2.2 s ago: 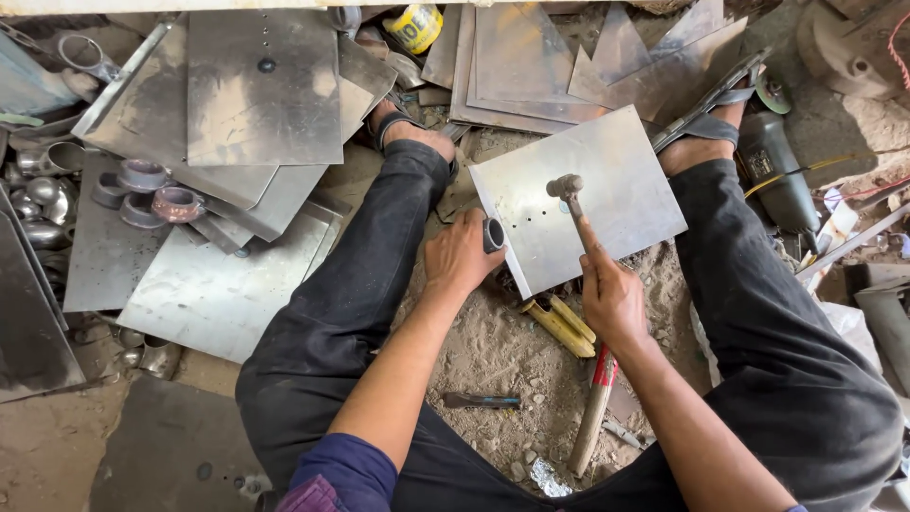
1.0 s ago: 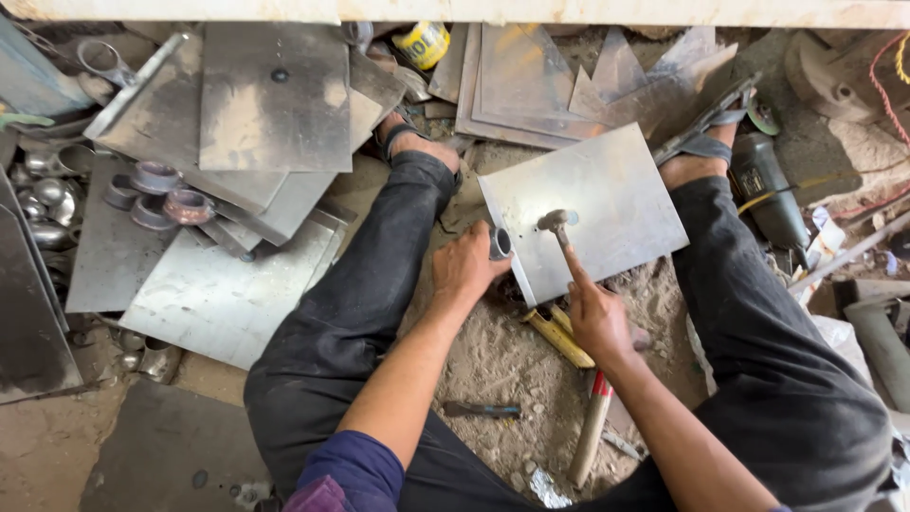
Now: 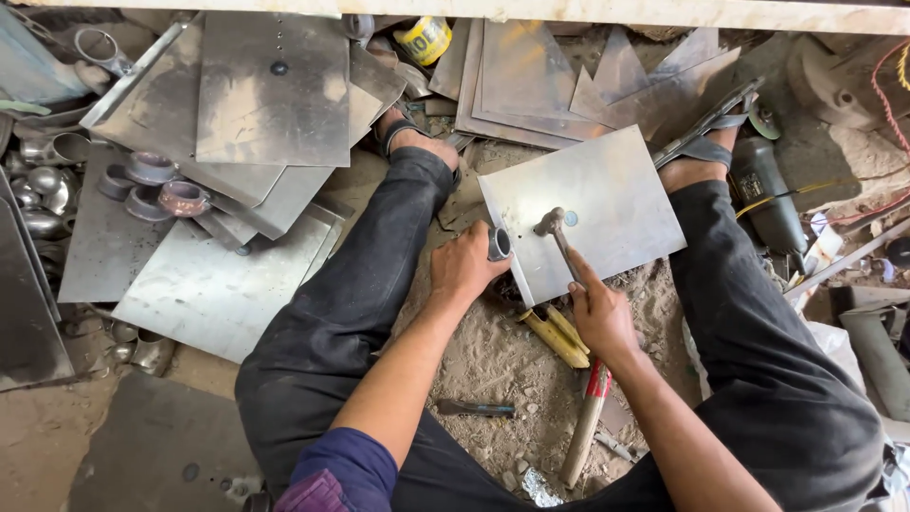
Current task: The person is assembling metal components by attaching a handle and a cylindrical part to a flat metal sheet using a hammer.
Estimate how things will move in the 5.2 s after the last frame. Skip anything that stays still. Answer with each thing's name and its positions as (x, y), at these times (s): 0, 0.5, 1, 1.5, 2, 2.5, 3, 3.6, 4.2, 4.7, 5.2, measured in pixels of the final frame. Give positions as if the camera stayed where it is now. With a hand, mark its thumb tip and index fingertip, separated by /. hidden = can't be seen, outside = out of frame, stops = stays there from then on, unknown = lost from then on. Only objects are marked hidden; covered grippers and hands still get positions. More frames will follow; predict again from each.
small ball-peen hammer: (567, 253) (563, 254) (559, 256) (575, 240) (569, 257) (578, 241) (559, 257) (561, 255) (558, 255) (551, 267) (558, 253)
right hand: (577, 287)/(575, 246) (571, 286)/(564, 247) (571, 285)/(569, 248) (583, 281)/(585, 243) (580, 289)/(575, 252) (583, 285)/(583, 252) (574, 293)/(569, 260) (574, 294)/(571, 260) (569, 295)/(562, 267) (570, 301)/(558, 274) (573, 290)/(567, 266)

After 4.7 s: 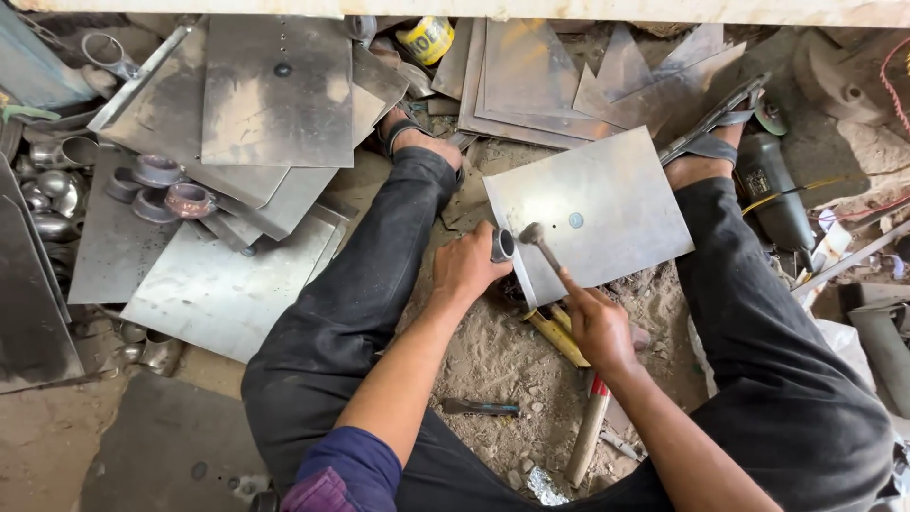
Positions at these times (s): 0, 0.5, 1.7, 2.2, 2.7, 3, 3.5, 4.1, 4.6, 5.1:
small ball-peen hammer: (555, 265) (562, 250) (579, 247) (565, 263) (591, 249) (588, 253) (605, 234) (589, 240) (589, 244) (563, 259)
right hand: (574, 298)/(562, 272) (577, 287)/(571, 263) (594, 287)/(587, 266) (589, 295)/(579, 275) (600, 284)/(599, 250) (598, 289)/(594, 255) (608, 280)/(610, 247) (599, 285)/(596, 255) (592, 286)/(592, 254) (578, 294)/(576, 254)

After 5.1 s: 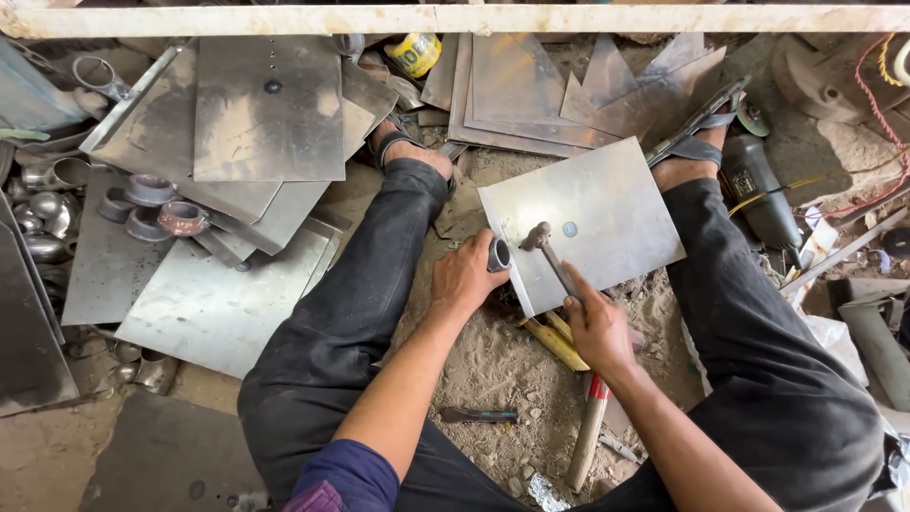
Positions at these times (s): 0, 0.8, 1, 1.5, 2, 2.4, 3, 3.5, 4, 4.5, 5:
small ball-peen hammer: (556, 266) (549, 265) (560, 253) (554, 258) (552, 262) (554, 255) (554, 253) (547, 268) (550, 269) (556, 261) (573, 250)

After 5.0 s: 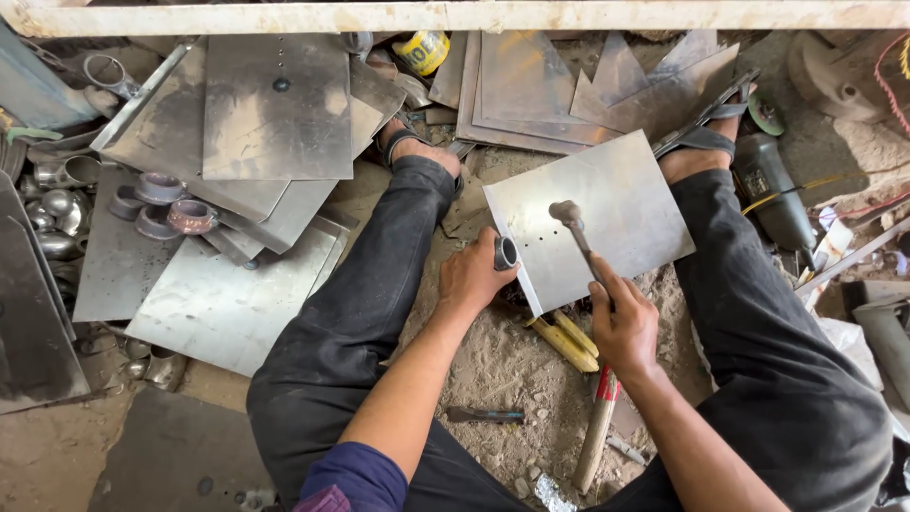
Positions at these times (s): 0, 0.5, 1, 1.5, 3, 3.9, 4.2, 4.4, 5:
small ball-peen hammer: (584, 249) (568, 262) (574, 261) (567, 263) (575, 257) (584, 264) (579, 264) (589, 251) (575, 263)

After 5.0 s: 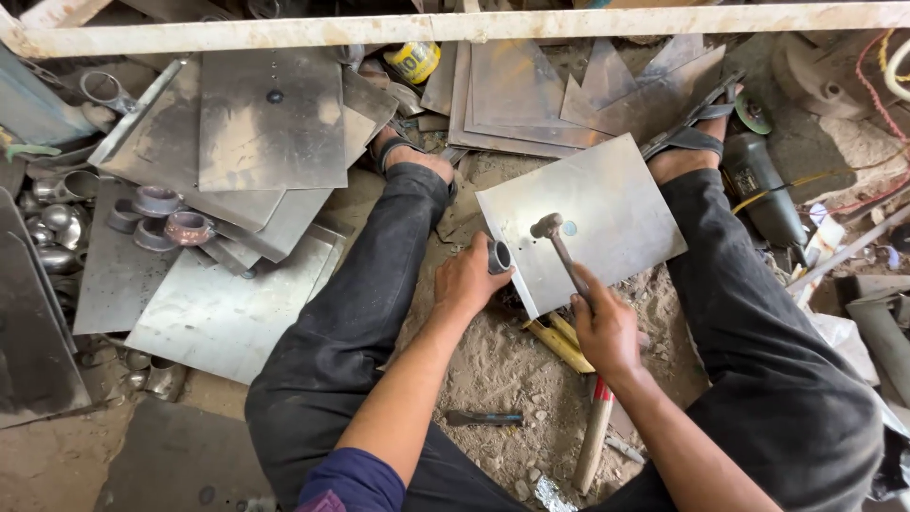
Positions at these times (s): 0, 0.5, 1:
small ball-peen hammer: (566, 260) (560, 260) (549, 270)

